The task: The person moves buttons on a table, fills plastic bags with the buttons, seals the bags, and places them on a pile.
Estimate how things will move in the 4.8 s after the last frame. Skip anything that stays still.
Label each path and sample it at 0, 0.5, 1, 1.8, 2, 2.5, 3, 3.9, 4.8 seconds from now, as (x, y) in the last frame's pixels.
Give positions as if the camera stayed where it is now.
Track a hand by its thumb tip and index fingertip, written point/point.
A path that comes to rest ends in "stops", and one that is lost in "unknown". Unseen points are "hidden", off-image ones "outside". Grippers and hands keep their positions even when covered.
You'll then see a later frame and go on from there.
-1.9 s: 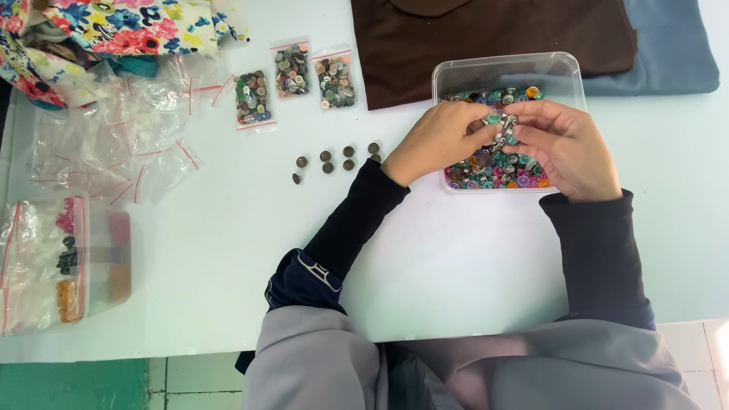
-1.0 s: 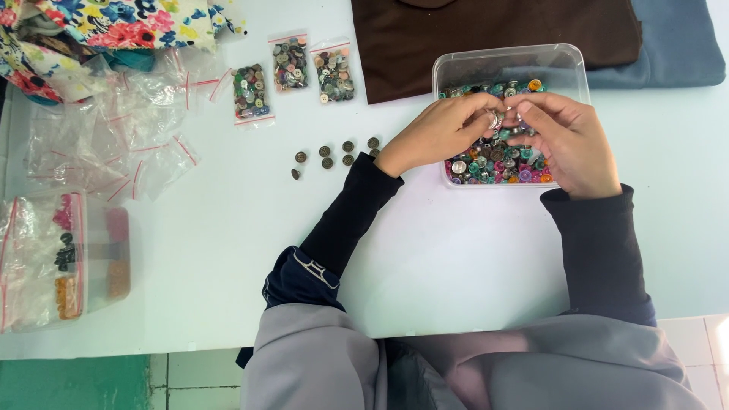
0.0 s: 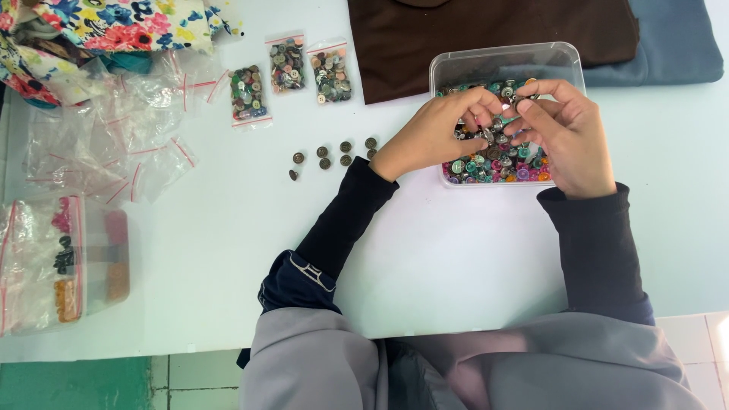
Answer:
round dark metal button: (487, 134) (484, 122) (402, 132) (291, 145) (250, 162) (253, 185) (256, 180) (255, 178) hidden
round dark metal button: (293, 175) (293, 175) (293, 175) (293, 175) (293, 175) (293, 175) (293, 175) (276, 182) hidden
left hand: (486, 147)/(498, 117) (494, 128)/(495, 124) (482, 128)/(495, 125) (292, 149)/(282, 130) (247, 165)/(244, 158) (247, 188)/(247, 179) (252, 183)/(251, 177) (249, 177)/(246, 173) (196, 184)/(184, 178)
right hand: (521, 103)/(519, 93) (497, 120)/(491, 125) (497, 155)/(486, 152) (389, 160)/(369, 162) (315, 179)/(303, 181) (264, 165)/(247, 154) (258, 164)/(247, 152) (276, 176)/(278, 170) (220, 171)/(202, 160)

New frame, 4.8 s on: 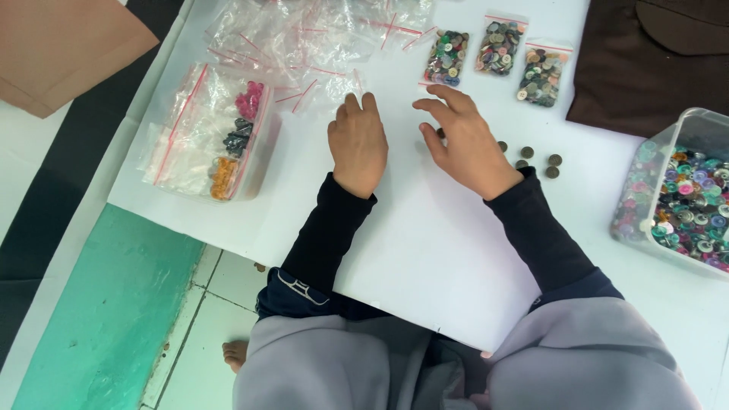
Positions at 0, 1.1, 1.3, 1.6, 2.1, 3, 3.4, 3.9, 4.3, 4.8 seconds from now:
small clear zip bag with red seal: hidden (408, 119) (453, 134) (472, 143) (466, 153) (459, 161) (450, 164) (439, 156) (409, 110) (423, 114)
round dark metal button: hidden hidden (439, 146) (439, 146) (439, 146) (439, 146) (439, 146) (439, 146) (439, 146) (466, 135)
round dark metal button: (441, 133) hidden hidden hidden hidden hidden hidden hidden hidden (468, 132)
left hand: (371, 125)/(367, 115) (401, 113)/(398, 118) (446, 127)/(445, 138) (460, 134)/(466, 144) (471, 140)/(470, 142) (479, 151)/(473, 138) (481, 121)/(492, 133) (451, 116)/(474, 143) (389, 68)/(430, 71) (410, 84)/(444, 80)
right hand: (427, 126)/(417, 108) (410, 120)/(413, 116) (463, 132)/(458, 128) (488, 144)/(485, 122) (481, 141)/(486, 123) (486, 151)/(476, 151) (480, 144)/(470, 150) (475, 135)/(459, 143) (453, 149)/(438, 126) (470, 137)/(455, 130)

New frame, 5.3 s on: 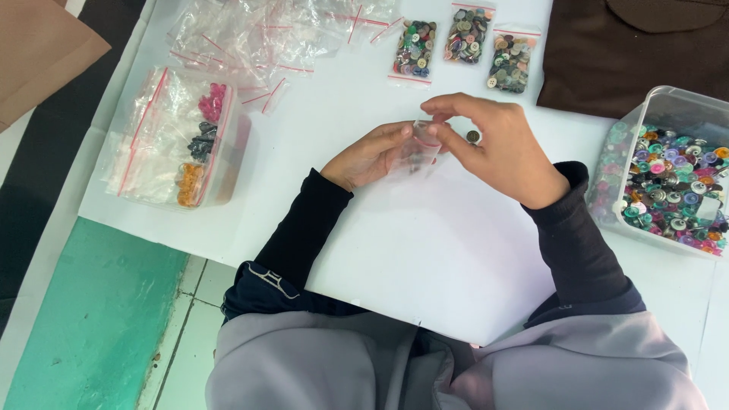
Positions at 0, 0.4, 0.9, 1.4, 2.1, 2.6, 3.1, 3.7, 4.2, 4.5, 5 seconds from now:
small clear zip bag with red seal: (418, 148) (401, 128) (409, 135) (417, 151) (410, 139) (450, 156) (445, 136) (452, 156) (449, 143) stops
round dark metal button: hidden (442, 145) (460, 100) hidden hidden hidden hidden hidden hidden hidden hidden
round dark metal button: (502, 139) (502, 139) (502, 139) (502, 139) (502, 139) (502, 139) (492, 135) (477, 129) hidden hidden hidden
round dark metal button: (494, 155) (494, 155) (494, 155) hidden hidden hidden (492, 148) (489, 129) hidden hidden hidden
round dark metal button: (528, 145) (528, 145) hidden hidden hidden hidden hidden hidden hidden (507, 131) hidden
left hand: (410, 126)/(435, 139) (381, 90)/(425, 101) (395, 102)/(433, 107) (414, 126)/(444, 132) (394, 99)/(434, 113) (445, 136)/(469, 136) (433, 99)/(470, 111) (456, 134)/(475, 149) (445, 108)/(479, 119) (445, 110)/(480, 127) (441, 110)/(478, 127)
right hand: (432, 127)/(426, 109) (445, 153)/(434, 137) (457, 108)/(454, 95) (441, 121)/(441, 109) (467, 147)/(461, 140) (473, 130)/(467, 117) (496, 152)/(488, 145) (476, 134)/(469, 122) (525, 158)/(527, 145) (500, 135)/(501, 137) (478, 110)/(476, 103)

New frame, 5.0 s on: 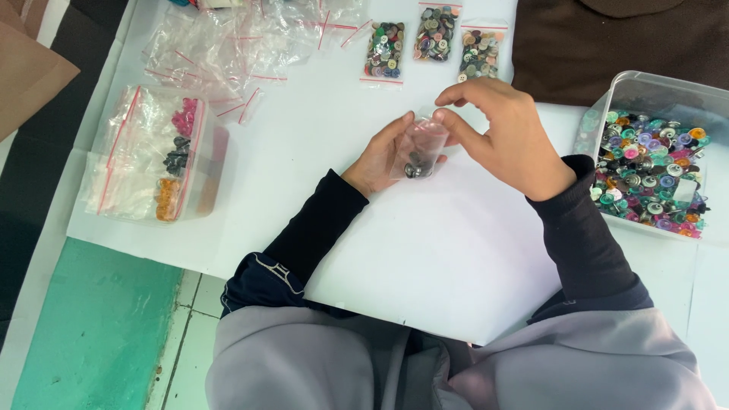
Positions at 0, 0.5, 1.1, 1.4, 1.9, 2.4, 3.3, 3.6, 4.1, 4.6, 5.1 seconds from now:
small clear zip bag with red seal: (419, 147) (417, 116) (422, 101) (432, 103) (428, 112) (423, 108) (426, 114) (433, 116) (434, 109) (435, 112) (419, 98)
left hand: (409, 112)/(448, 125) (385, 93)/(428, 93) (411, 106)/(415, 108) (423, 114)/(423, 110) (425, 122)/(421, 123) (424, 125)/(418, 116) (424, 119)/(421, 126) (431, 134)/(428, 120) (428, 127)/(425, 115) (438, 134)/(437, 125) (428, 126)/(426, 114)
right hand: (439, 110)/(437, 104) (418, 134)/(415, 132) (437, 116)/(429, 111) (438, 121)/(437, 117) (436, 117)/(435, 115) (437, 118)/(433, 115) (427, 125)/(426, 118) (432, 123)/(431, 115) (440, 116)/(433, 109) (443, 117)/(440, 106) (432, 130)/(430, 107)

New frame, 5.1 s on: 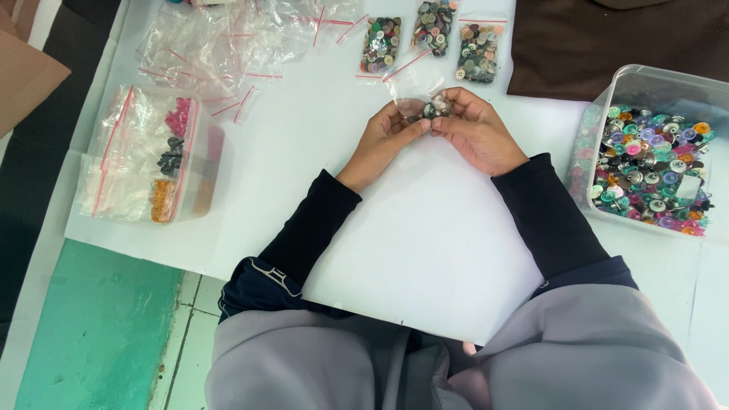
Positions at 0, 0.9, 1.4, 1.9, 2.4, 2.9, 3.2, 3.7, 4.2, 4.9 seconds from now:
small clear zip bag with red seal: (418, 91) (421, 89) (432, 98) (427, 111) (431, 134) (426, 137) (425, 136) (426, 132) (427, 133) (425, 138)
left hand: (428, 120)/(425, 108) (428, 127)/(424, 104) (420, 119)/(424, 111) (426, 124)/(422, 121) (431, 134)/(429, 131) (415, 109)/(415, 117) (411, 106)/(413, 114) (408, 104)/(406, 116) (411, 105)/(407, 118) (420, 113)/(413, 124)
right hand: (432, 124)/(430, 101) (446, 109)/(440, 93) (441, 107)/(441, 100) (434, 123)/(434, 109) (444, 101)/(442, 102) (444, 101)/(441, 105) (445, 107)/(445, 108) (445, 105)/(449, 105) (446, 108)/(451, 109) (438, 114)/(442, 115)

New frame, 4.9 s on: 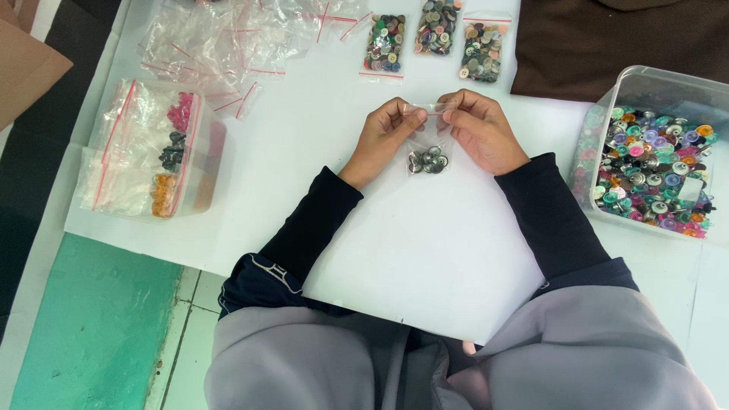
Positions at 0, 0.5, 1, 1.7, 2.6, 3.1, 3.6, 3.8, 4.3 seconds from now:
small clear zip bag with red seal: (428, 138) (425, 143) (424, 141) (423, 137) (408, 133) (339, 153) (139, 117) (118, 117) (139, 153)
left hand: (424, 112)/(417, 123) (429, 116)/(425, 126) (427, 115)/(422, 125) (422, 109)/(416, 123) (391, 106)/(401, 113) (336, 173)/(333, 169) (76, 151)/(8, 126) (48, 145)/(16, 134) (143, 174)/(139, 164)
right hand: (442, 114)/(446, 115) (430, 122)/(433, 118) (430, 120)/(437, 121) (438, 111)/(441, 115) (408, 148)/(407, 141) (360, 175)/(355, 163) (153, 100)/(145, 101) (129, 95)/(120, 98) (156, 134)/(133, 121)

